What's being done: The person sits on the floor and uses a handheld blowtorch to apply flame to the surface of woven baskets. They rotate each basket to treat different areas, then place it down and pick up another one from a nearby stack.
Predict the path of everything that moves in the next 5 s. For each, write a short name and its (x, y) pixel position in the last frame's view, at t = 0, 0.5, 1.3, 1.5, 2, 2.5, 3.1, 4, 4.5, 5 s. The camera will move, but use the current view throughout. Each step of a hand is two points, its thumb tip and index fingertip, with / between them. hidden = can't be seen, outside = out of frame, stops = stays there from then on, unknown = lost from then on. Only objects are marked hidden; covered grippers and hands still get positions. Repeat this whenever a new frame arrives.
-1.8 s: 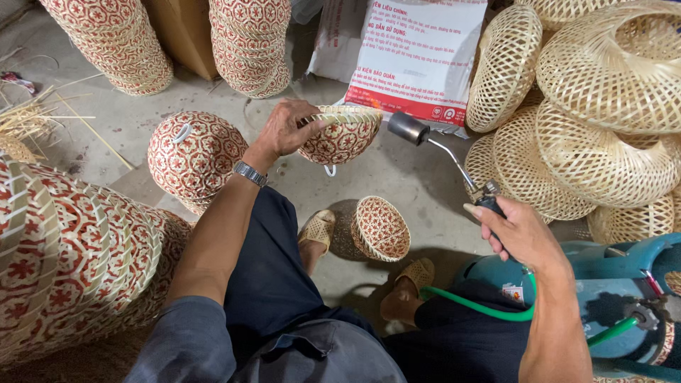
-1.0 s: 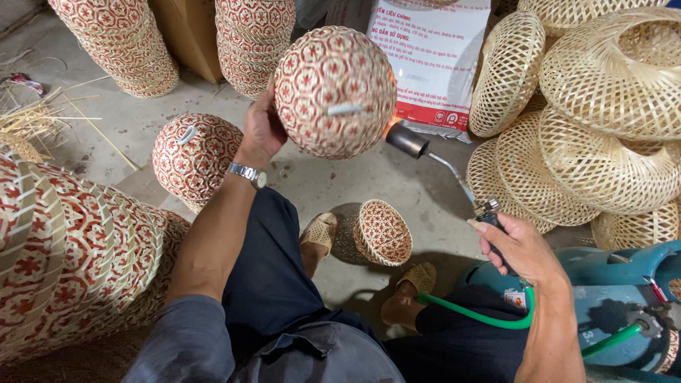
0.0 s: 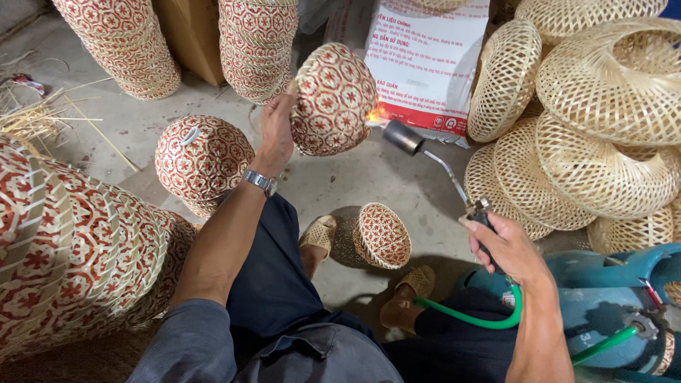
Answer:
gas blowtorch: (453, 179) (451, 163) (431, 191) (439, 185) (463, 180) (460, 181) (490, 160) (469, 176) (476, 171) (505, 176)
red-patterned woven basket: (331, 100) (353, 123) (338, 113) (342, 112) (347, 112) (348, 102) (320, 87) (205, 149) (208, 143) (208, 143)
left hand: (293, 97)/(295, 106) (329, 124)/(335, 136) (304, 113)/(313, 107) (299, 113)/(311, 103) (313, 101)/(324, 104) (289, 98)/(304, 92) (261, 101)/(259, 82) (191, 174)/(166, 185) (234, 137)/(183, 115) (390, 238)/(379, 216)
right hand: (469, 223)/(472, 241) (461, 205)/(470, 226) (453, 234)/(459, 246) (461, 227)/(466, 241) (479, 224)/(485, 241) (475, 219)/(480, 234) (495, 211)/(494, 224) (475, 224)/(478, 238) (483, 219)/(485, 233) (497, 224)/(495, 215)

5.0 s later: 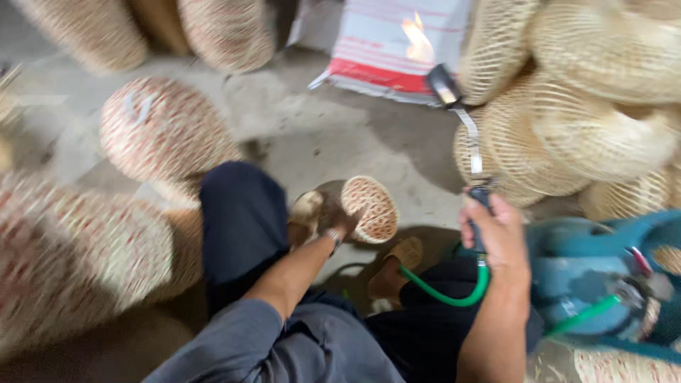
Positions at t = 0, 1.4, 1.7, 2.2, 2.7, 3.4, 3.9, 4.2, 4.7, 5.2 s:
gas blowtorch: (473, 149) (391, 160) (389, 158) (422, 148) (431, 144) (422, 147) (390, 148) (426, 148) (397, 154) (431, 143)
red-patterned woven basket: (369, 209) (349, 107) (337, 98) (330, 95) (336, 108) (340, 128) (353, 127) (343, 125) (340, 119) (356, 126)
left hand: (367, 218)/(355, 196) (325, 145)/(313, 123) (316, 141)/(298, 112) (308, 134)/(290, 108) (299, 122)/(289, 93) (306, 129)/(298, 109) (320, 149)/(321, 133) (310, 149)/(301, 123) (309, 148)/(298, 119) (330, 163)/(326, 148)
right hand: (468, 201)/(465, 192) (392, 198)/(402, 201) (395, 204)/(403, 208) (422, 201)/(429, 208) (433, 197)/(438, 202) (427, 193)/(435, 200) (402, 201)/(407, 205) (424, 196)/(432, 204) (406, 204)/(413, 212) (419, 192)/(427, 200)

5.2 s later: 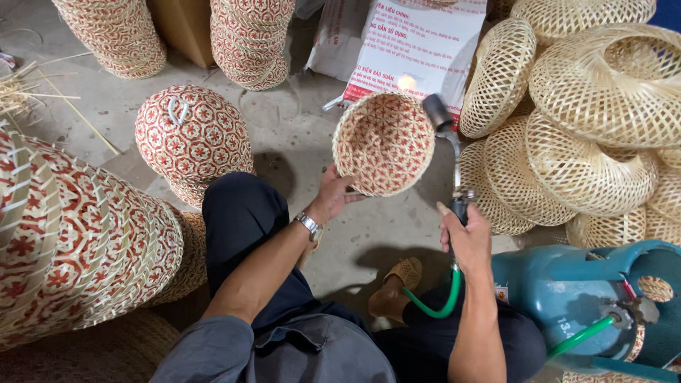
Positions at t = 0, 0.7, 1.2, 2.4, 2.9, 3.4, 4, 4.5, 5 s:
gas blowtorch: (456, 165) (488, 152) (469, 161) (447, 167) (439, 169) (452, 156) (463, 167) (448, 178) (421, 181)
red-patterned woven basket: (383, 144) (408, 207) (389, 179) (366, 153) (363, 151) (368, 146) (362, 135) (354, 116) (361, 118)
left hand: (356, 174)/(352, 161) (363, 179)/(345, 147) (355, 173)/(352, 167) (335, 168)/(331, 143) (329, 161)/(330, 137) (332, 160)/(330, 144) (326, 154)/(327, 143) (321, 147)/(320, 134) (328, 149)/(321, 130)
right hand: (441, 209)/(447, 218) (454, 205)/(472, 209) (463, 213)/(466, 220) (452, 213)/(458, 222) (451, 216)/(456, 220) (458, 209)/(462, 210) (473, 214)/(476, 223) (457, 226)/(464, 235) (431, 223)/(440, 229)

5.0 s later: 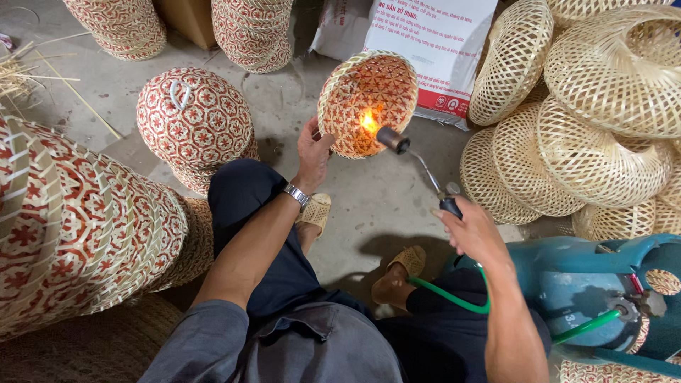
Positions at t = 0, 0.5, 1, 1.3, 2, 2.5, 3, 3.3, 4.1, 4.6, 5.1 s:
gas blowtorch: (428, 170) (462, 154) (487, 175) (444, 189) (457, 171) (454, 177) (461, 172) (461, 170) (448, 168) (405, 183) (429, 176)
red-patterned woven basket: (367, 104) (359, 119) (366, 191) (365, 142) (365, 129) (358, 128) (350, 109) (345, 98) (340, 85) (331, 78) (337, 80)
left hand: (332, 136)/(326, 116) (330, 136)/(306, 106) (348, 207)/(350, 194) (354, 175)/(357, 167) (356, 175)/(358, 157) (343, 123)/(331, 115) (300, 85)/(307, 93) (287, 85)/(302, 84) (280, 87)/(303, 79) (276, 85)/(294, 75) (282, 82)/(292, 84)
right hand: (437, 213)/(446, 220) (462, 207)/(464, 212) (480, 225)/(480, 231) (450, 232)/(454, 239) (461, 220)/(464, 224) (460, 227)/(460, 233) (474, 233)/(470, 236) (471, 232)/(468, 234) (449, 219)/(450, 228) (425, 238)/(424, 244) (440, 228)/(437, 234)

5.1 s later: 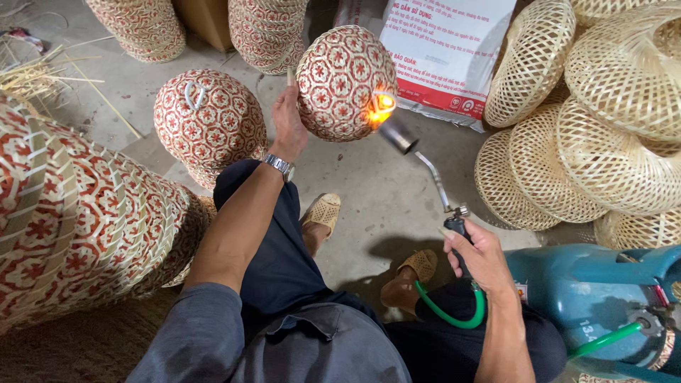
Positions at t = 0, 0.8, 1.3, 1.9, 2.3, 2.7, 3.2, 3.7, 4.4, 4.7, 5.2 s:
gas blowtorch: (437, 180) (420, 179) (438, 176) (472, 162) (443, 158) (454, 168) (436, 177) (463, 166) (443, 163) (453, 154) (506, 140)
red-patterned woven basket: (346, 83) (352, 114) (342, 107) (358, 108) (351, 94) (287, 66) (173, 120) (165, 125) (179, 134) stops
left hand: (291, 86)/(301, 87) (323, 98)/(323, 113) (307, 99)/(314, 98) (309, 91)/(323, 90) (320, 94)/(326, 93) (260, 82)/(270, 65) (172, 158)/(181, 148) (204, 128)/(153, 137) (220, 84)/(185, 69) (221, 112)/(178, 91) (212, 115)/(167, 99)
right hand: (447, 232)/(445, 238) (438, 229)/(439, 235) (449, 225)/(447, 231) (483, 211)/(482, 222) (455, 213)/(452, 218) (463, 220)/(461, 226) (448, 225)/(450, 235) (468, 220)/(468, 230) (455, 217)/(456, 225) (458, 213)/(459, 220) (489, 204)/(487, 209)

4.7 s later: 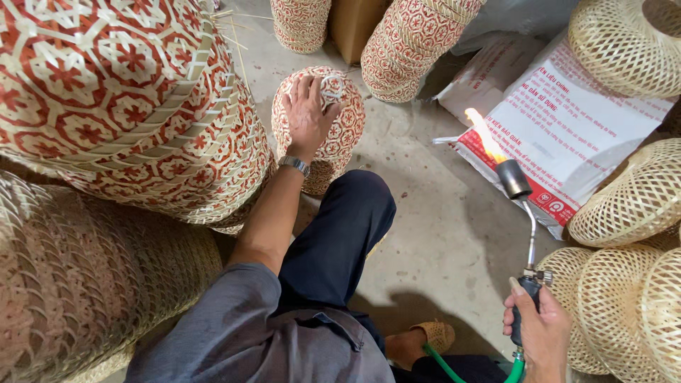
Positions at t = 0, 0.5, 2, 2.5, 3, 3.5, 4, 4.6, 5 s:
gas blowtorch: (533, 231) (599, 240) hidden hidden outside outside outside (650, 313) (642, 277)
stack of red-patterned baskets: (413, 45) (413, 45) hidden outside (521, 69) (464, 213) (492, 261) stops
red-patterned woven basket: hidden hidden hidden hidden hidden hidden (434, 220) (411, 233) (493, 169)
right hand: (515, 287)/(513, 294) (554, 293)/(549, 296) unknown

